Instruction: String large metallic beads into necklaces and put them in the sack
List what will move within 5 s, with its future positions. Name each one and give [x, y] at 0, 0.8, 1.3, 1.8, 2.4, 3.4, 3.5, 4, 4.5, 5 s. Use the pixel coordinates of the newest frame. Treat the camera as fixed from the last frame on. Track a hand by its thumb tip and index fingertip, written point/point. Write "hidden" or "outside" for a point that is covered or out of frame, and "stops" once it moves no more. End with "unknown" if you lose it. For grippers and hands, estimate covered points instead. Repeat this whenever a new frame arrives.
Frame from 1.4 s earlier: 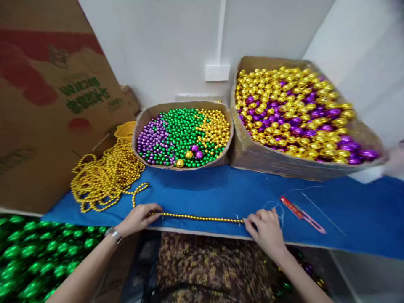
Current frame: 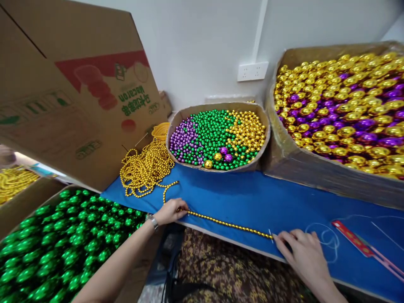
short gold bead strand on thread: [230, 225] [252, 195] [268, 185] [270, 192] [366, 210] [366, 210] [366, 210] [366, 210] [366, 210] [386, 216]
long gold bead chain: [165, 191] [178, 181] [181, 184] [183, 190] [167, 182] [168, 183] [169, 184] [169, 183] [169, 185] [202, 195]
pink thread snips: [385, 262] [385, 262] [385, 262] [385, 262] [365, 241] [233, 189] [235, 192] [229, 201] [246, 193] [279, 259]
left hand: [186, 212]/[188, 212] [215, 189]/[214, 192] [222, 198]/[219, 203] [184, 181]/[183, 184] [196, 176]/[194, 177] [201, 176]/[200, 180] [202, 177]/[201, 181] [204, 178]/[203, 182] [211, 179]/[212, 181] [271, 207]/[280, 204]
right hand: [276, 235]/[279, 239] [296, 201]/[286, 188] [231, 205]/[227, 193] [284, 199]/[287, 198] [383, 249]/[377, 244] [234, 193]/[231, 186] [237, 195]/[233, 189] [233, 201]/[230, 202] [246, 196]/[247, 193] [256, 254]/[262, 258]

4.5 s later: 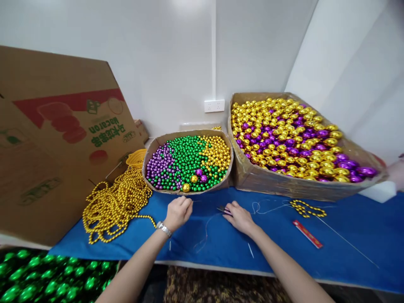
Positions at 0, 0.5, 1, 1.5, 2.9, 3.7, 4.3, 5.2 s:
short gold bead strand on thread: [307, 209] [311, 211] [298, 211] [298, 212] [310, 216] [308, 216] stops
long gold bead chain: [146, 217] [178, 224] stops
pink thread snips: [225, 211] [249, 271] outside outside [355, 267] [333, 248] [346, 261] [346, 261]
long beading needle: [347, 242] [347, 242] [347, 242] [347, 242] [347, 242] [334, 219] outside outside
left hand: [191, 203]/[192, 204] [243, 221]/[250, 217] [327, 296]/outside outside [326, 276]/[323, 284] [288, 236]/[286, 241] [290, 244]/[291, 250] [293, 245]/[290, 250]
right hand: [225, 215]/[226, 211] [234, 273]/[240, 276] outside outside [376, 281]/[371, 269] [342, 237]/[337, 232] [319, 279]/[315, 270] [315, 278]/[315, 273]

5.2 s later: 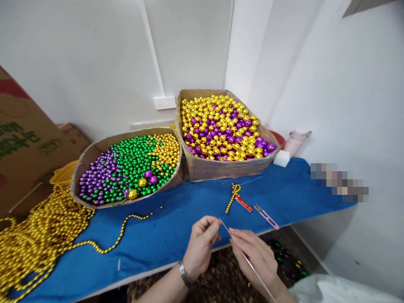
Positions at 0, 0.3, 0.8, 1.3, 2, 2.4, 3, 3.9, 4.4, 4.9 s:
short gold bead strand on thread: [234, 194] [234, 194] [234, 195] [234, 195] [234, 194] [235, 192] [234, 186] [236, 179] stops
long beading needle: [245, 256] [245, 258] [246, 257] [246, 257] [243, 259] [225, 213] [276, 88] [193, 186] [191, 191] [185, 192]
left hand: [220, 221]/[221, 225] [219, 221]/[221, 224] [220, 221]/[221, 225] [220, 221]/[222, 225] [218, 218]/[221, 221] [210, 191]/[210, 196] [194, 193]/[195, 197] [146, 178]/[148, 177] [164, 181]/[170, 179] [157, 171]/[164, 170]
right hand: [234, 241]/[229, 238] [234, 242]/[230, 238] [235, 242]/[230, 240] [235, 242]/[231, 239] [232, 241]/[225, 239] [236, 214]/[232, 214] [263, 94]/[262, 97] [201, 195]/[198, 196] [201, 201]/[197, 200] [197, 204]/[192, 201]

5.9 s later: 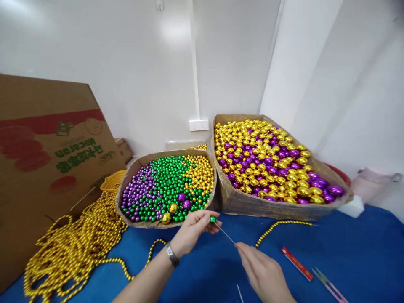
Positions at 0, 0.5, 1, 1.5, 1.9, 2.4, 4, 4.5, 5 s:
long beading needle: [230, 238] [246, 231] [246, 233] [229, 240] [219, 238] [216, 238] hidden [197, 238] [203, 240]
small green bead: [213, 220] [254, 240] [253, 243] [237, 248] [228, 246] [228, 248] hidden [210, 251] [216, 251]
large gold bead: [174, 208] [174, 208] [174, 207] [175, 207] [192, 212] [195, 217] hidden [201, 242] [206, 243]
small purple bead: hidden hidden hidden hidden hidden hidden hidden [179, 218] [186, 228]
left hand: [211, 213]/[219, 215] [236, 181]/[241, 181] [209, 182]/[209, 181] [178, 210]/[177, 204] [195, 217]/[197, 203] [197, 222]/[198, 210] [151, 196]/[154, 193] [177, 217]/[181, 213] [188, 227]/[191, 222]
right hand: [244, 253]/[235, 245] [261, 247]/[251, 243] [259, 251]/[252, 247] [245, 257]/[237, 252] [237, 254]/[227, 246] [238, 257]/[227, 249] unknown

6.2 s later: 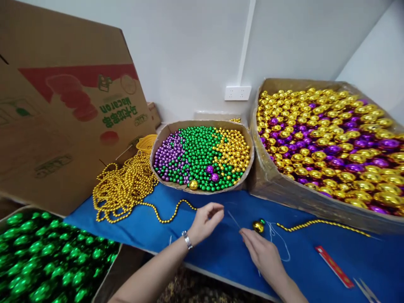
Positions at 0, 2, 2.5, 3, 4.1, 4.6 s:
long beading needle: [236, 223] hidden hidden hidden [225, 242] [229, 228]
large green bead: hidden hidden hidden [165, 211] [213, 234] [235, 235]
left hand: [223, 211]/[225, 210] [91, 260]/[86, 257] [103, 253]/[93, 250] [163, 213]/[165, 199] [213, 245]/[208, 215] [223, 180]/[226, 176]

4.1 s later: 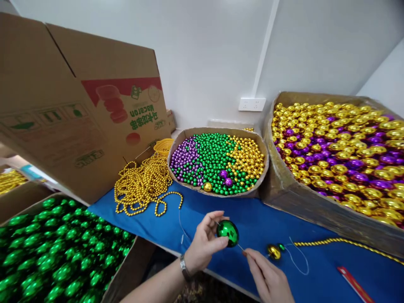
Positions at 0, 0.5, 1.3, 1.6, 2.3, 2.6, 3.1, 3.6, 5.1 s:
long beading needle: [239, 245] [243, 231] [260, 225] [257, 224] [255, 242] [254, 244] [254, 221] [246, 220] [246, 234]
large green bead: [227, 234] [251, 239] [270, 236] [267, 233] [254, 236] [248, 235] [262, 254] stops
small gold bead: hidden hidden [245, 174] [244, 199] [241, 219] [241, 229] hidden hidden hidden
large purple bead: [229, 182] [229, 182] [229, 182] [229, 182] [229, 182] [229, 182] [229, 182] hidden [232, 214]
left hand: [228, 243]/[223, 215] [238, 184]/[241, 180] [246, 178]/[249, 177] [243, 198]/[245, 195] [245, 220]/[243, 214] [241, 221]/[239, 223] [220, 192]/[221, 185] [236, 187]/[236, 182] [237, 217]/[239, 205]
right hand: [251, 261]/[243, 252] [264, 259]/[256, 249] [281, 258]/[271, 248] [280, 257]/[270, 247] [265, 257]/[258, 244] [262, 251]/[256, 234] [260, 240]/[251, 233] [260, 243]/[251, 234] [261, 252]/[250, 243]

